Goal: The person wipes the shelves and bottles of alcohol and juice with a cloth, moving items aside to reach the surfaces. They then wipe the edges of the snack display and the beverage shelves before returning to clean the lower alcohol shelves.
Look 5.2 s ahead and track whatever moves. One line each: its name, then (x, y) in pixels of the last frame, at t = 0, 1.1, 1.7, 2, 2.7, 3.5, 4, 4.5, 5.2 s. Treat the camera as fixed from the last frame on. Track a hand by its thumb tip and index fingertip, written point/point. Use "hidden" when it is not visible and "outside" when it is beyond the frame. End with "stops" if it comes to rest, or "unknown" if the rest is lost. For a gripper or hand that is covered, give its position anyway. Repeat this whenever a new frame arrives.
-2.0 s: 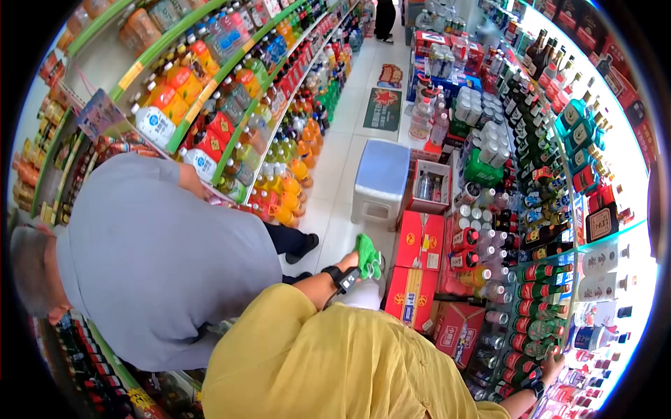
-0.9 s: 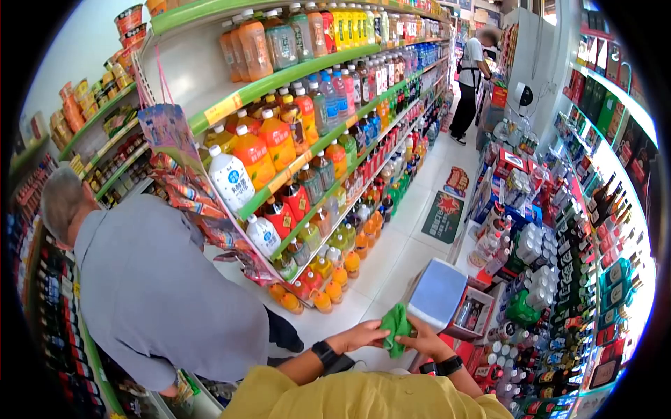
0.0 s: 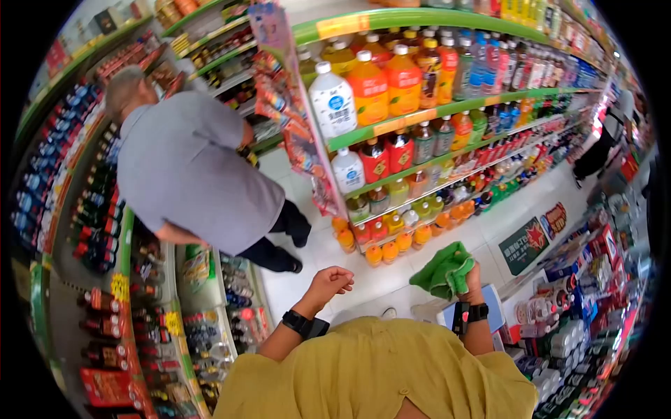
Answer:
green cleaning cloth: (445, 270) (353, 244) (289, 201) (258, 220) (220, 277) (169, 232) (123, 234) (130, 199) (136, 184)
left hand: (348, 276)/(351, 275) (286, 268)/(294, 266) (236, 274)/(243, 273) (219, 266)/(228, 262) (210, 271)/(214, 264) (124, 257)/(121, 252) (113, 245)/(110, 239) (123, 229)/(117, 225) (128, 233)/(122, 232)
right hand: (458, 253)/(448, 250) (370, 234)/(363, 222) (295, 196)/(298, 185) (259, 214)/(260, 203) (229, 240)/(222, 235) (171, 234)/(165, 225) (133, 237)/(120, 232) (137, 198)/(127, 194) (142, 184)/(134, 178)

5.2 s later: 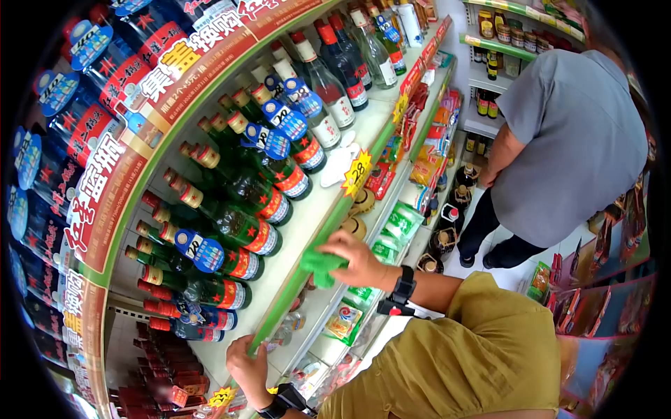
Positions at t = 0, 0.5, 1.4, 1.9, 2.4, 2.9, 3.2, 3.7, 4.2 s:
green cleaning cloth: (321, 265) (303, 293) (337, 246) (323, 268) (307, 300) (319, 278) (323, 280) (427, 286) (463, 237)
left hand: (263, 348)/(251, 341) (261, 345)/(250, 339) (266, 341)/(255, 335) (265, 341)/(253, 336) (267, 341)/(255, 336) (262, 342)/(251, 340) (261, 340)/(251, 337) (256, 338)/(246, 329) (280, 311)/(273, 303)
right hand: (334, 270)/(319, 248) (321, 294)/(298, 283) (346, 251)/(336, 228) (334, 272)/(321, 253) (320, 303)/(302, 288) (334, 279)/(316, 265) (335, 282)/(320, 265) (434, 279)/(434, 266) (478, 221)/(469, 218)

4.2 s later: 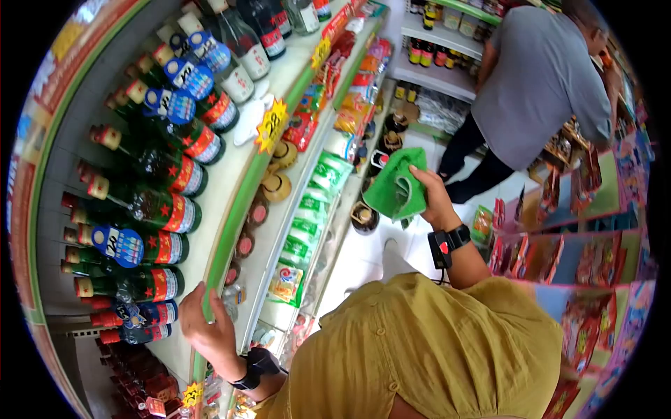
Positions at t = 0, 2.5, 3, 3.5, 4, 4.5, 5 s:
green cleaning cloth: (397, 185) hidden hidden (315, 96) (328, 86) (307, 122) (276, 182)

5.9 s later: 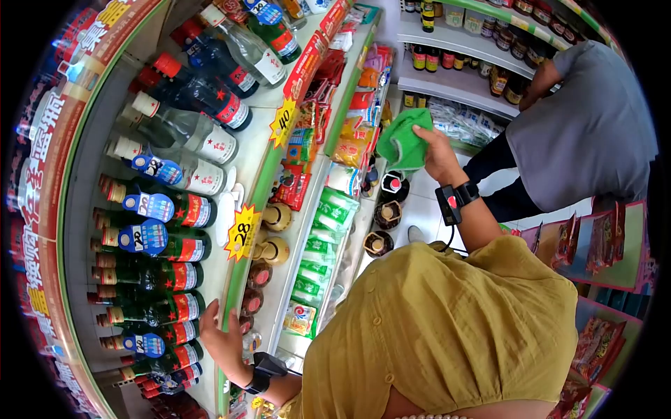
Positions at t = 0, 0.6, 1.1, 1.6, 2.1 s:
green cleaning cloth: (405, 139) (437, 140) (474, 153) (482, 112) (513, 89)
left hand: (227, 314)/(214, 305) (280, 296)/(284, 290) (336, 249)/(341, 239) (370, 200)/(369, 190) (413, 130)/(412, 125)
right hand: (415, 126)/(407, 123) (454, 111)/(429, 103) (494, 128)/(467, 120) (499, 102)/(485, 92) (528, 83)/(516, 74)

